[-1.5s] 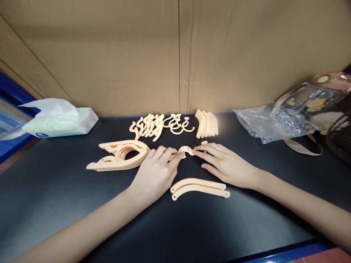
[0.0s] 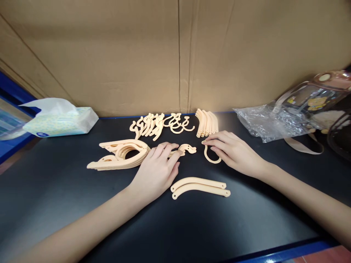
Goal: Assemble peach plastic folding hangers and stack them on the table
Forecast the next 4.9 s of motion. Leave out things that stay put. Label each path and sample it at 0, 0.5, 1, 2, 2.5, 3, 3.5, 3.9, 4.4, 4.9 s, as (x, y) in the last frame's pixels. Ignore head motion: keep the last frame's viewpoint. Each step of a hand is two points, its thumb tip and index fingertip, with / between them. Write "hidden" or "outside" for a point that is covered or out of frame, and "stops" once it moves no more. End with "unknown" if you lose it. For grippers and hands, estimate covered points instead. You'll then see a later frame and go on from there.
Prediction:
peach plastic hanger hook: (208, 158) (208, 158) (208, 158) (210, 161) (215, 163) (201, 146) (203, 139) (205, 138) (202, 142) (201, 144)
curved peach hanger arm: (200, 188) (200, 188) (200, 188) (161, 200) (171, 186) (164, 171) (174, 162) (178, 166) (176, 166) (175, 166)
left hand: (177, 162)/(182, 154) (178, 162)/(186, 152) (185, 199)/(183, 191) (180, 174)/(175, 188) (177, 174)/(173, 185) (181, 166)/(178, 173) (184, 164)/(187, 158) (187, 169)/(190, 160) (187, 169)/(191, 163) (188, 171)/(193, 166)
right hand: (216, 149)/(204, 145) (217, 148)/(222, 158) (216, 147)/(205, 145) (215, 150)/(207, 150) (208, 158)/(205, 159) (194, 159)/(200, 162) (197, 148)/(197, 145) (200, 147)/(196, 136) (199, 151)/(194, 138) (199, 156)/(190, 140)

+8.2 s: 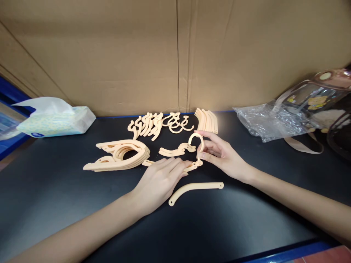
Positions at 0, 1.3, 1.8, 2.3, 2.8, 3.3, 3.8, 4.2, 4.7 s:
peach plastic hanger hook: (202, 142) (202, 141) (202, 141) (202, 142) (202, 142) (202, 143) (202, 143) (196, 144) (181, 141)
curved peach hanger arm: (173, 168) (174, 168) (174, 169) (174, 169) (174, 169) (174, 169) (174, 170) (166, 174) (163, 183)
curved peach hanger arm: (195, 186) (195, 186) (195, 186) (195, 186) (195, 186) (195, 186) (195, 186) (195, 186) (184, 189)
left hand: (187, 173)/(191, 166) (187, 172)/(192, 162) (188, 172)/(191, 163) (187, 173)/(192, 163) (187, 173)/(192, 163) (187, 173)/(192, 163) (188, 173)/(193, 163) (183, 169)/(185, 165) (183, 157)/(181, 162)
right hand: (199, 154)/(195, 134) (198, 153)/(196, 133) (197, 152)/(195, 133) (197, 152)/(193, 134) (196, 152)/(194, 135) (197, 153)/(194, 135) (197, 153)/(194, 135) (203, 154)/(206, 141) (193, 188)/(186, 187)

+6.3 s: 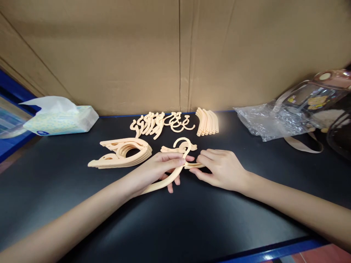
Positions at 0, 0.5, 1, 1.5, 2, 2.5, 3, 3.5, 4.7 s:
curved peach hanger arm: (203, 165) (203, 164) (201, 166) (206, 171) (208, 169) (210, 170) (209, 170) (213, 159) (212, 164)
left hand: (188, 161)/(195, 159) (192, 165)/(196, 163) (193, 167)/(191, 168) (192, 167)/(191, 169) (192, 166)/(190, 167) (190, 165)/(192, 165) (190, 167)/(195, 165) (187, 163)/(189, 162) (192, 167)/(194, 165)
right hand: (193, 168)/(202, 167) (193, 166)/(202, 164) (193, 168)/(203, 168) (194, 172)/(206, 174) (190, 176)/(204, 171) (195, 175)/(207, 171) (197, 178)/(209, 172) (199, 161)/(215, 169) (194, 172)/(202, 169)

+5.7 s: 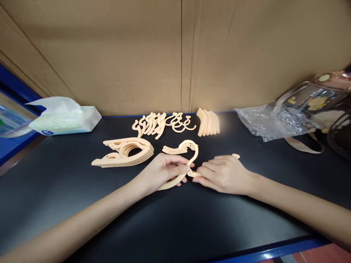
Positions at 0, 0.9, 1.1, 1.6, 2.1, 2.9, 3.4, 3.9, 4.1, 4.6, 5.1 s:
peach plastic hanger hook: (196, 149) (198, 149) (198, 150) (197, 150) (198, 150) (203, 155) (201, 158) (199, 159) (200, 152) (198, 144) (202, 144)
curved peach hanger arm: (169, 185) (166, 176) (166, 176) (166, 176) (166, 176) (165, 175) (163, 175) (163, 175) (164, 176) (191, 176) (198, 170)
curved peach hanger arm: (214, 171) (215, 170) (215, 169) (214, 169) (214, 169) (211, 166) (206, 160) (203, 155) (204, 152) (203, 141) (206, 141)
left hand: (193, 168)/(194, 171) (193, 178)/(179, 181) (193, 179)/(179, 182) (190, 180)/(182, 180) (191, 180)/(183, 180) (195, 179)/(186, 177) (192, 176)/(186, 174) (191, 176)/(187, 174) (193, 177)/(187, 175) (195, 179)/(188, 177) (192, 172)/(193, 167)
right hand: (195, 178)/(206, 176) (196, 176)/(207, 176) (197, 176)/(207, 176) (197, 175)/(210, 177) (198, 175)/(209, 177) (205, 149)/(210, 150) (204, 156)/(202, 156) (202, 158)/(200, 157) (201, 157)/(202, 157) (209, 150)/(205, 151) (214, 144)/(206, 138)

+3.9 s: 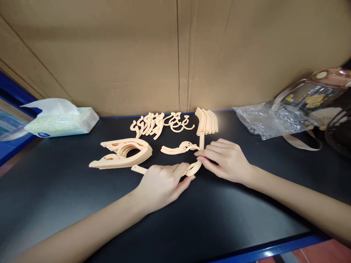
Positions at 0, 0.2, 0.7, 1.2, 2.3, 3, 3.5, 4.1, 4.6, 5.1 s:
peach plastic hanger hook: (197, 159) (198, 151) (196, 143) (200, 144) (202, 145) (203, 142) (201, 140) (201, 142) stops
curved peach hanger arm: (161, 176) (163, 176) (189, 176) (196, 170) (205, 163) (202, 159) (202, 158) (202, 162) stops
curved peach hanger arm: (201, 155) (202, 152) (202, 141) (204, 140) (206, 143) (209, 135) stops
peach hanger end piece with small hook: (178, 151) (178, 151) (178, 151) (178, 151) (180, 153) (179, 152) (178, 161) (178, 167) stops
left hand: (189, 176)/(186, 174) (191, 177)/(186, 175) (194, 179)/(186, 177) (190, 172)/(191, 167) (175, 162)/(184, 153) (179, 156)/(178, 146) (177, 164)/(175, 168) (187, 172)/(179, 165) (188, 170)/(178, 167) (189, 171)/(178, 168)
right hand: (201, 158)/(198, 157) (199, 157)/(201, 157) (207, 149)/(203, 151) (213, 144)/(204, 138) (197, 165)/(202, 157) (201, 160)/(196, 157) (196, 162)/(196, 157) (196, 166)/(196, 159) (197, 166)/(195, 160) (196, 169)/(201, 164)

